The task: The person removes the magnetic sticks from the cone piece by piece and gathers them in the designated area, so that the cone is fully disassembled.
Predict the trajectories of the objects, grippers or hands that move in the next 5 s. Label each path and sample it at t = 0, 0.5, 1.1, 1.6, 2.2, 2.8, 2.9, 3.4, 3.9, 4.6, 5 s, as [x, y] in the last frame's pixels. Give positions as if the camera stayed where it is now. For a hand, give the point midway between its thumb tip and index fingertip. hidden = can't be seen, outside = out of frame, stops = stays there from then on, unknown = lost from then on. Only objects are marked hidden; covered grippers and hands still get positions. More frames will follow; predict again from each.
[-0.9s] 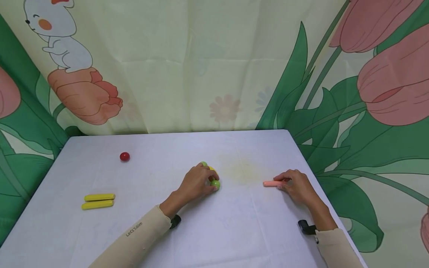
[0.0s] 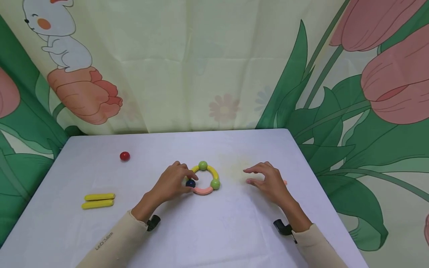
curved pink magnetic stick: [203, 191] [207, 190] [211, 189] [212, 189] [219, 190] [228, 186] [230, 186] [232, 183] hidden hidden [231, 186]
dark blue magnetic ball: [190, 184] [193, 185] [201, 187] [200, 187] [194, 186] [187, 184] [185, 184] [181, 181] stops
green magnetic ball: [215, 184] [216, 180] hidden hidden [222, 172] stops
left hand: [197, 187] [198, 188] [204, 190] [205, 189] [199, 189] [194, 188] [192, 187] [185, 182] [185, 181] [187, 177] [211, 173]
right hand: [248, 177] [227, 183] [212, 190] [210, 191] [218, 194] [227, 193] [229, 192] [228, 188] [212, 179] [213, 177] [228, 176]

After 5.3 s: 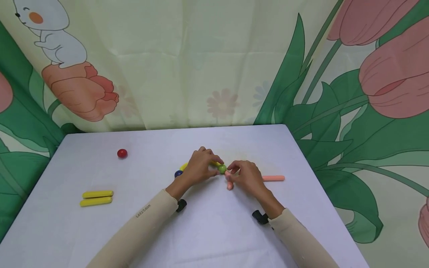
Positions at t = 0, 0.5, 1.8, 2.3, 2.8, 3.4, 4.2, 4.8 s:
curved pink magnetic stick: [230, 181] [230, 181] [253, 197] stops
dark blue magnetic ball: [178, 174] [178, 174] [178, 174] [179, 174] [180, 174] [180, 176] [177, 175] [162, 170]
left hand: [223, 169] [226, 169] [226, 169] [209, 169] [186, 174] [182, 176] [180, 175] [163, 169]
right hand: [229, 174] [229, 176] [252, 190] [231, 178] [203, 170] [189, 166] stops

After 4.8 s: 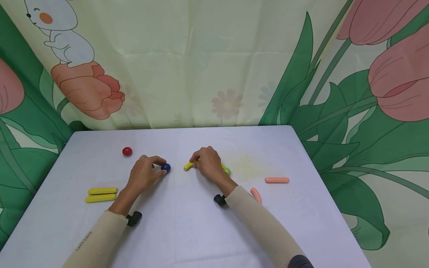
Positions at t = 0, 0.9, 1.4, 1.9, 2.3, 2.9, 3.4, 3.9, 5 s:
dark blue magnetic ball: [166, 168] [125, 157] [110, 153] [110, 154] [110, 155] [101, 183] stops
curved yellow magnetic stick: [223, 165] [223, 166] [223, 166] [223, 166] [223, 166] [224, 167] [219, 164] [214, 162] hidden
left hand: [167, 167] [125, 158] [109, 153] [109, 154] [109, 154] [120, 148] [168, 155] [189, 165] [191, 172]
right hand: [193, 164] [193, 164] [193, 164] [193, 164] [193, 164] [194, 164] [205, 161] [210, 164] [211, 162]

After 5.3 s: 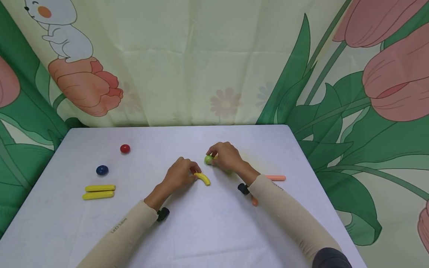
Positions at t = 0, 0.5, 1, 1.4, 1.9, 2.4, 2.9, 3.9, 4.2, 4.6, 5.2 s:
curved yellow magnetic stick: [202, 177] [218, 189] [228, 195] [239, 195] [245, 196] stops
curved yellow magnetic stick: hidden [220, 159] [228, 163] [233, 163] [234, 163] [234, 161] [229, 162] [210, 166] stops
green magnetic ball: [208, 159] [212, 159] [216, 159] [220, 158] [222, 158] [221, 158] [217, 161] [200, 166] [199, 167] [180, 159] [141, 147]
green magnetic ball: [229, 172] [232, 172] [235, 172] [239, 171] [241, 171] [240, 172] [238, 171] [223, 174] stops
left hand: [200, 177] [217, 187] [227, 191] [237, 191] [244, 192] [238, 188] [216, 173] [203, 168] [202, 167] [182, 160] [143, 147]
right hand: [211, 160] [216, 159] [220, 158] [224, 157] [226, 157] [229, 158] [227, 161] [209, 166] stops

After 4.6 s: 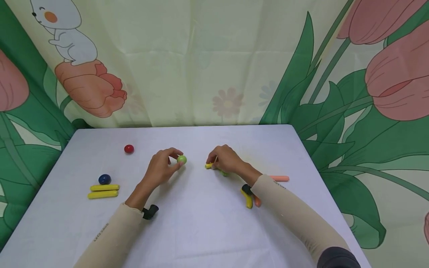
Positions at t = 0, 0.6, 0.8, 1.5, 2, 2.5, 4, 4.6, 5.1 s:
green magnetic ball: [182, 159] [144, 147] [136, 144] [114, 146] [114, 151] stops
green magnetic ball: [226, 173] [225, 174] [225, 174] [226, 174] [226, 174] [226, 174] [221, 176] [205, 171] [201, 167]
left hand: [184, 160] [145, 147] [136, 144] [114, 145] [112, 151] [114, 151] [113, 153] [115, 149] [162, 153]

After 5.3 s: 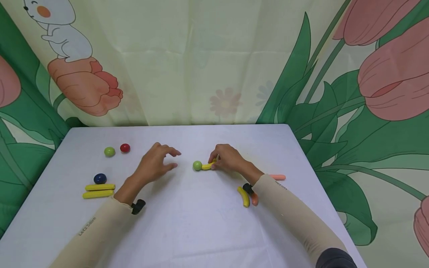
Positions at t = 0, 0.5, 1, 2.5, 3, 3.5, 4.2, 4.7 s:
green magnetic ball: [197, 165] [197, 165] [191, 165] [127, 160] [115, 163] [115, 163] [115, 163] hidden
left hand: [179, 161] [199, 167] [194, 166] [128, 162] [115, 164] [114, 164] [115, 163] [135, 161]

